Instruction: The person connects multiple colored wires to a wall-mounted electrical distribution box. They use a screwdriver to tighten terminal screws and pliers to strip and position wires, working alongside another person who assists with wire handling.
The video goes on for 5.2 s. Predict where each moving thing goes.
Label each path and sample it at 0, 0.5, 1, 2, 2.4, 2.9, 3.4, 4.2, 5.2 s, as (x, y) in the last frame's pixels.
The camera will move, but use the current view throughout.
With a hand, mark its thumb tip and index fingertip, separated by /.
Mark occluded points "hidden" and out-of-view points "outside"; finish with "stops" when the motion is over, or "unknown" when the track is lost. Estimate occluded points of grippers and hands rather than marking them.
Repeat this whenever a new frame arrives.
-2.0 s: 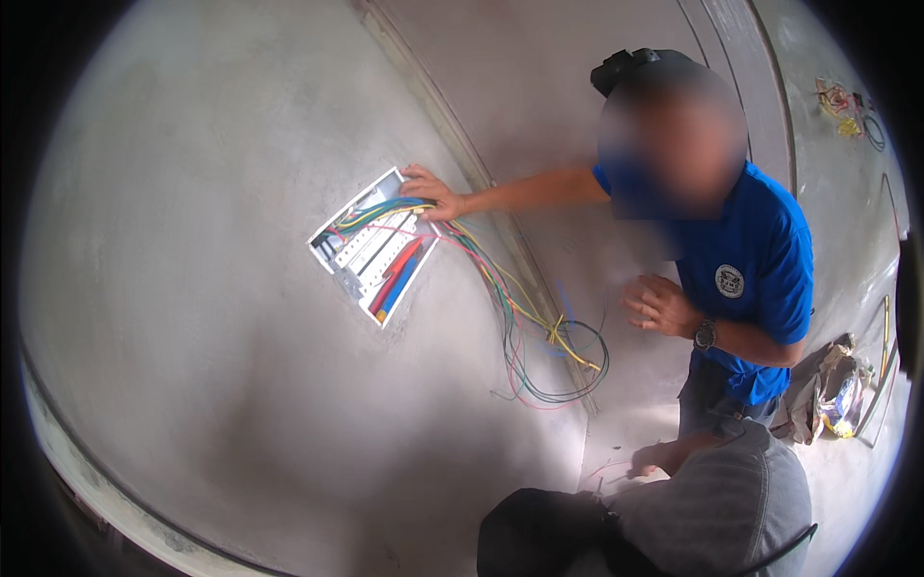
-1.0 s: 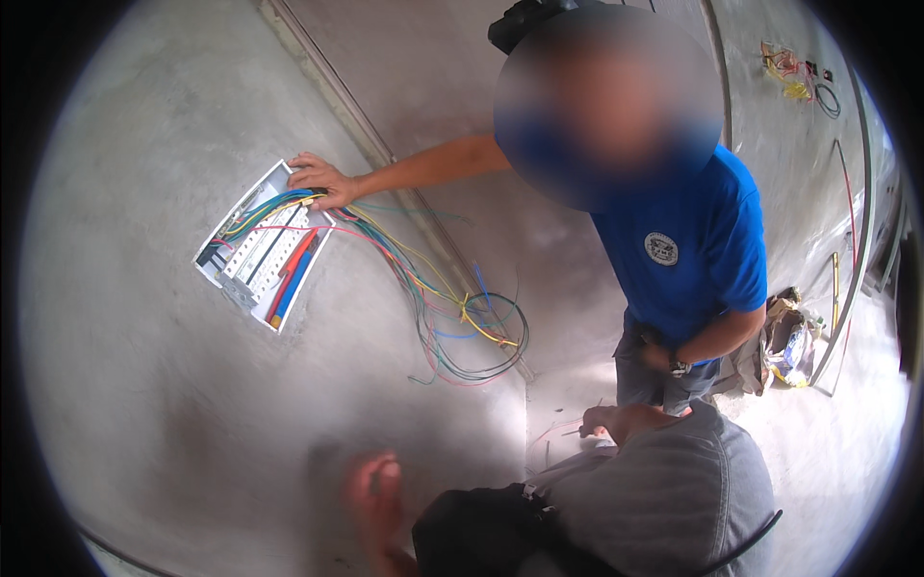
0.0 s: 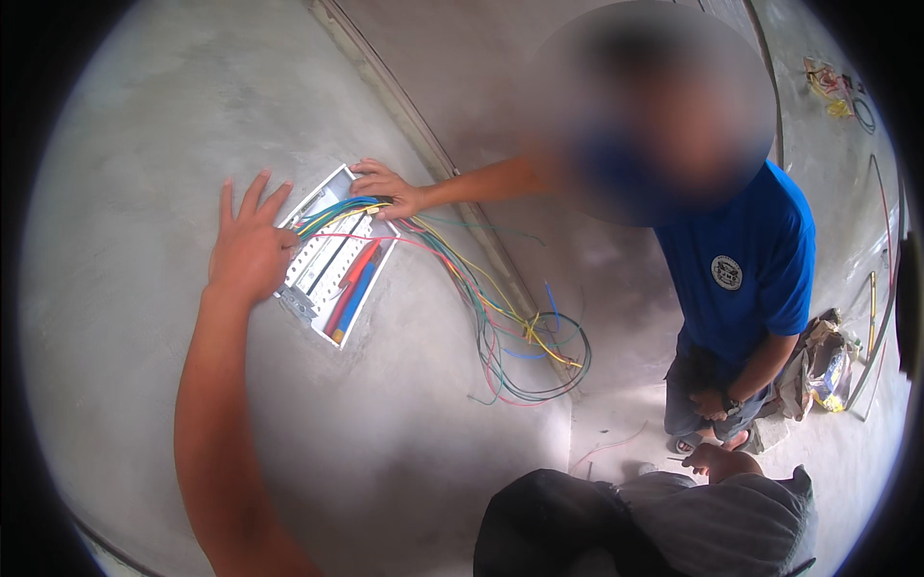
yellow and black screwdriver: (686, 462) (655, 448) (667, 449) (508, 281) (465, 255) (468, 291) (471, 274) (523, 343) (560, 457)
left hand: (282, 255)/(291, 247) (277, 259)/(280, 254) (264, 259)/(264, 257) (273, 260)/(273, 257) (272, 260)/(272, 255) (275, 259)/(274, 256) (273, 260)/(272, 257) (270, 262)/(270, 260) (276, 259)/(278, 251)
right hand: (659, 461)/(675, 465) (649, 456)/(664, 460) (660, 456)/(676, 460) (520, 284)/(500, 283) (471, 257)/(461, 257) (477, 293)/(462, 291) (480, 279)/(464, 278) (538, 346)/(516, 342) (568, 467)/(557, 460)

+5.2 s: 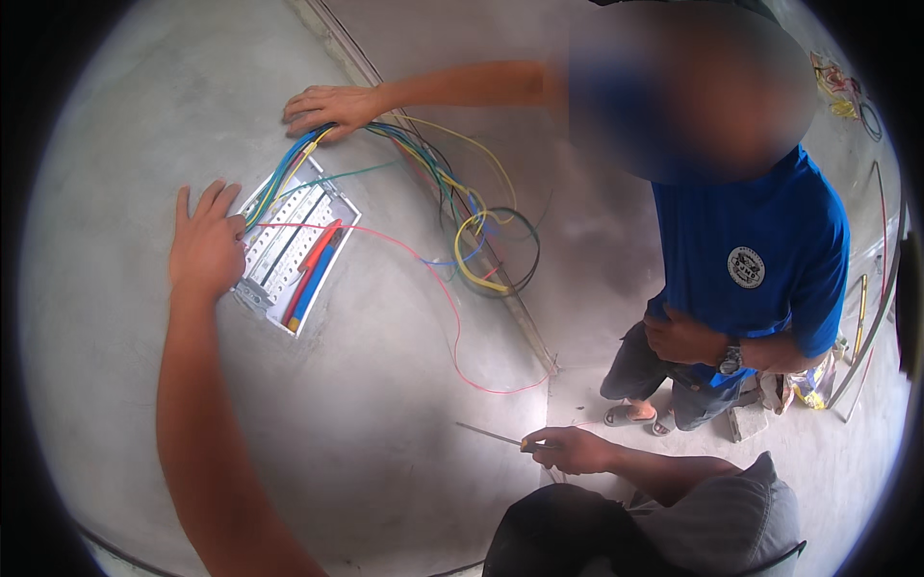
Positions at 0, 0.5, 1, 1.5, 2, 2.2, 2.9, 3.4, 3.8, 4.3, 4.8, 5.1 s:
yellow and black screwdriver: (527, 446) (515, 439) (487, 436) (428, 367) (384, 269) (377, 255) (372, 258) (361, 271) (370, 288) (361, 256) (385, 232) (353, 196)
left hand: (235, 248)/(237, 239) (235, 250)/(238, 241) (235, 251)/(233, 246) (235, 249)/(235, 245) (240, 252)/(242, 246) (242, 252)/(245, 245) (249, 255)/(248, 260) (246, 260)/(247, 259) (244, 260)/(246, 259) (243, 257)/(243, 259) (249, 251)/(244, 259) (243, 260)/(238, 265)
right hand: (534, 457)/(525, 447) (521, 449)/(512, 441) (493, 444)/(483, 439) (444, 374)/(421, 370) (399, 284)/(379, 274) (389, 271)/(370, 261) (389, 268)/(365, 267) (378, 280)/(355, 280) (388, 295)/(363, 295) (387, 267)/(363, 254) (409, 250)/(404, 232) (380, 214)/(380, 180)

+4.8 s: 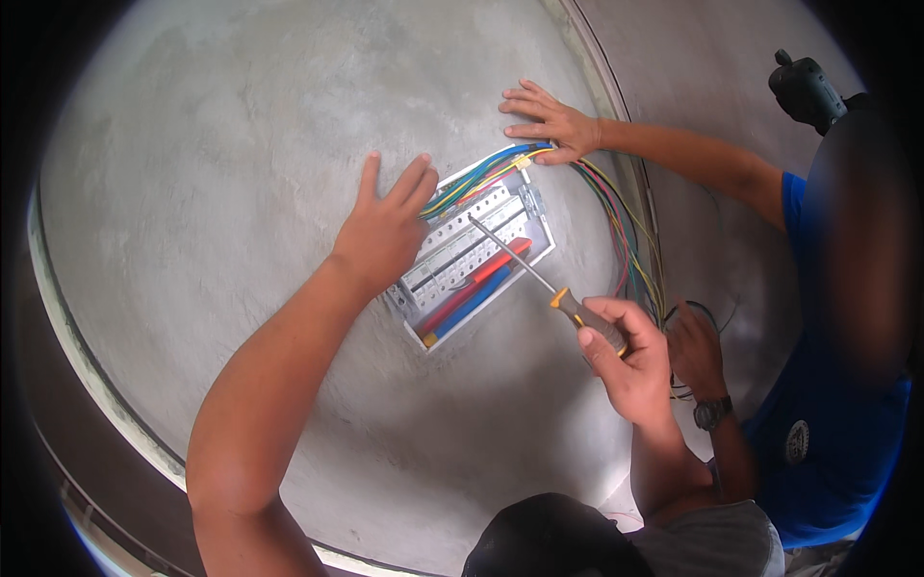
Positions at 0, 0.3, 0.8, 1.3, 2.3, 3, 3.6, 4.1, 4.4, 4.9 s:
yellow and black screwdriver: (564, 301) (548, 259) (505, 266) (530, 260) (459, 250) (467, 243) (468, 256) (474, 256) (464, 258) (468, 251)
left hand: (415, 236)/(408, 239) (406, 242)/(400, 242) (413, 232)/(420, 215) (410, 235)/(408, 224) (410, 235)/(406, 241) (412, 231)/(409, 234) (401, 233)/(405, 238) (416, 218)/(417, 217) (413, 215)/(419, 213) (422, 214)/(435, 199)
right hand: (579, 335)/(584, 310) (568, 296)/(586, 256) (524, 288)/(538, 262) (546, 278)/(561, 257) (500, 273)/(486, 244) (508, 257)/(532, 217) (487, 283)/(532, 248) (477, 270)/(536, 245) (469, 258)/(528, 216) (498, 264)/(555, 212)

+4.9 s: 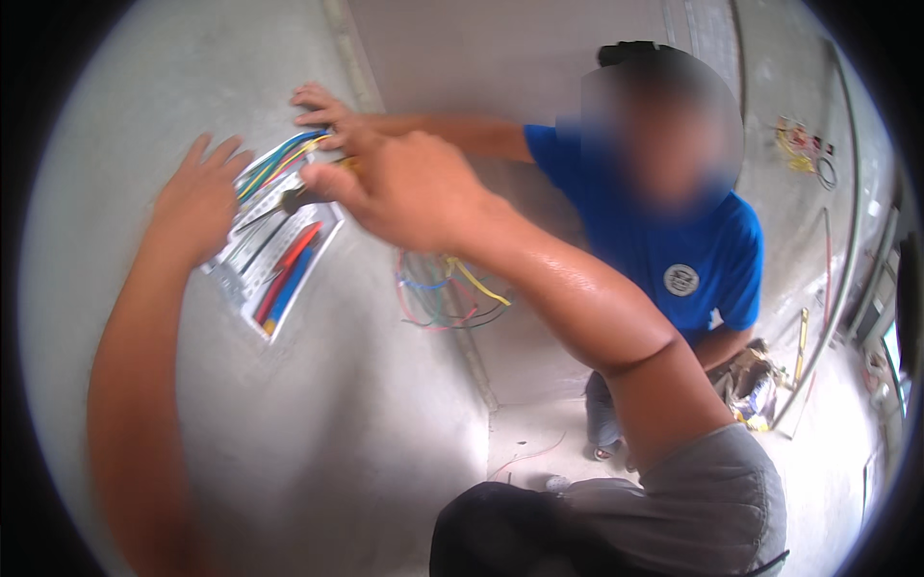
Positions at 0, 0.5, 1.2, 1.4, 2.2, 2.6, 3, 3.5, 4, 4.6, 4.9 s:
yellow and black screwdriver: (296, 199) (296, 195) (299, 190) (305, 184) (303, 176) (304, 178) (297, 177) (303, 177) (299, 171) (302, 192) (304, 187)
left hand: (228, 212)/(235, 198) (220, 214)/(224, 220) (216, 224)/(220, 231) (215, 225)/(220, 230) (210, 235)/(218, 233) (209, 238)/(218, 235) (211, 232)/(218, 233) (214, 228)/(219, 227) (212, 241)/(218, 238) (211, 239)/(218, 240) (221, 226)/(220, 236)
right hand: (330, 192)/(362, 151) (309, 195)/(334, 163) (332, 195)/(340, 154) (336, 182)/(338, 145) (336, 188)/(341, 138) (332, 180)/(327, 134) (337, 162)/(334, 125) (335, 177)/(344, 148) (333, 170)/(333, 136) (338, 203)/(348, 173) (338, 187)/(346, 162)

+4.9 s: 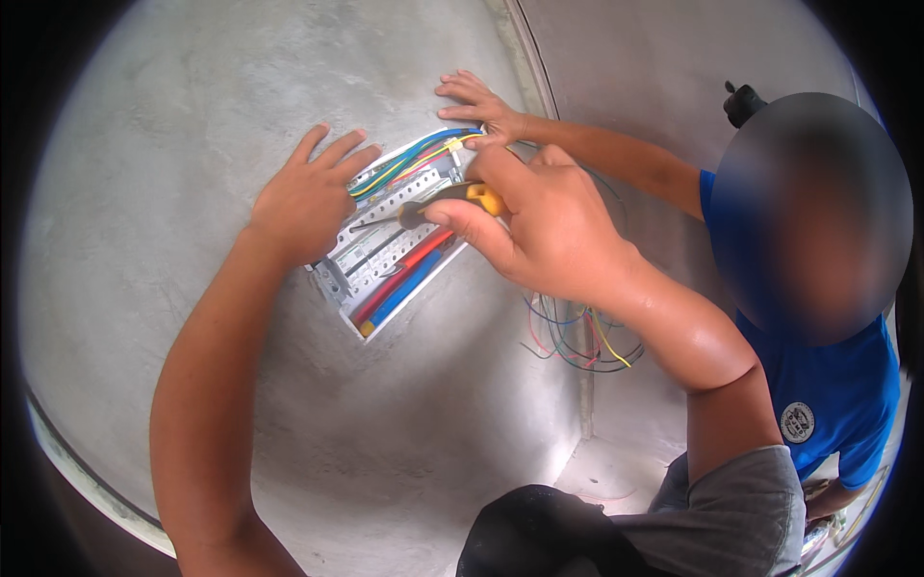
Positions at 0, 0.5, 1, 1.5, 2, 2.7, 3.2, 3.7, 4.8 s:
yellow and black screwdriver: (414, 215) (414, 216) (411, 222) (415, 224) (415, 223) (419, 229) (412, 237) (418, 237) (418, 232)
right hand: (450, 224)/(470, 192) (447, 238)/(462, 197) (451, 249)/(473, 203) (433, 240)/(464, 200) (443, 231)/(477, 210) (437, 237)/(470, 221) (426, 243)/(460, 239) (429, 225)/(455, 255) (416, 219)/(427, 245)

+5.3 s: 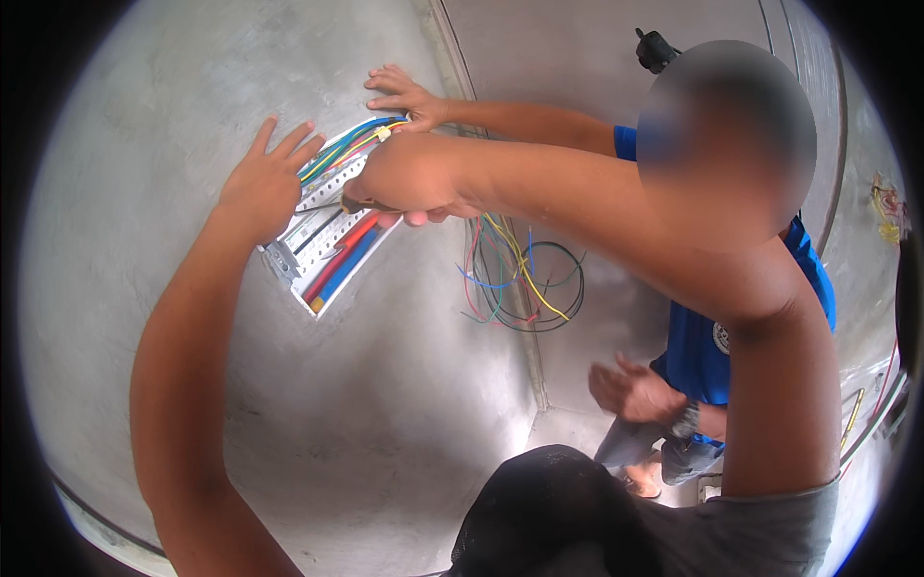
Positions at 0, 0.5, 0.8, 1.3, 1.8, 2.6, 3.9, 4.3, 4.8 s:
yellow and black screwdriver: (351, 202) (350, 206) (318, 207) (345, 205) (353, 210) (355, 204) (356, 197) (352, 196) (328, 198)
left hand: (285, 201)/(284, 210) (282, 198)/(282, 206) (294, 187)/(296, 194) (290, 188)/(291, 196) (287, 188)/(288, 197) (293, 177)/(300, 179) (305, 175)/(314, 167) (301, 190)/(305, 179) (302, 174)/(317, 167)
right hand: (361, 213)/(372, 220) (354, 217)/(363, 217) (377, 228)/(374, 207) (373, 221)/(361, 203) (360, 209)/(368, 215) (356, 210)/(373, 208) (384, 206)/(392, 196) (367, 201)/(388, 205) (369, 208)/(374, 188)

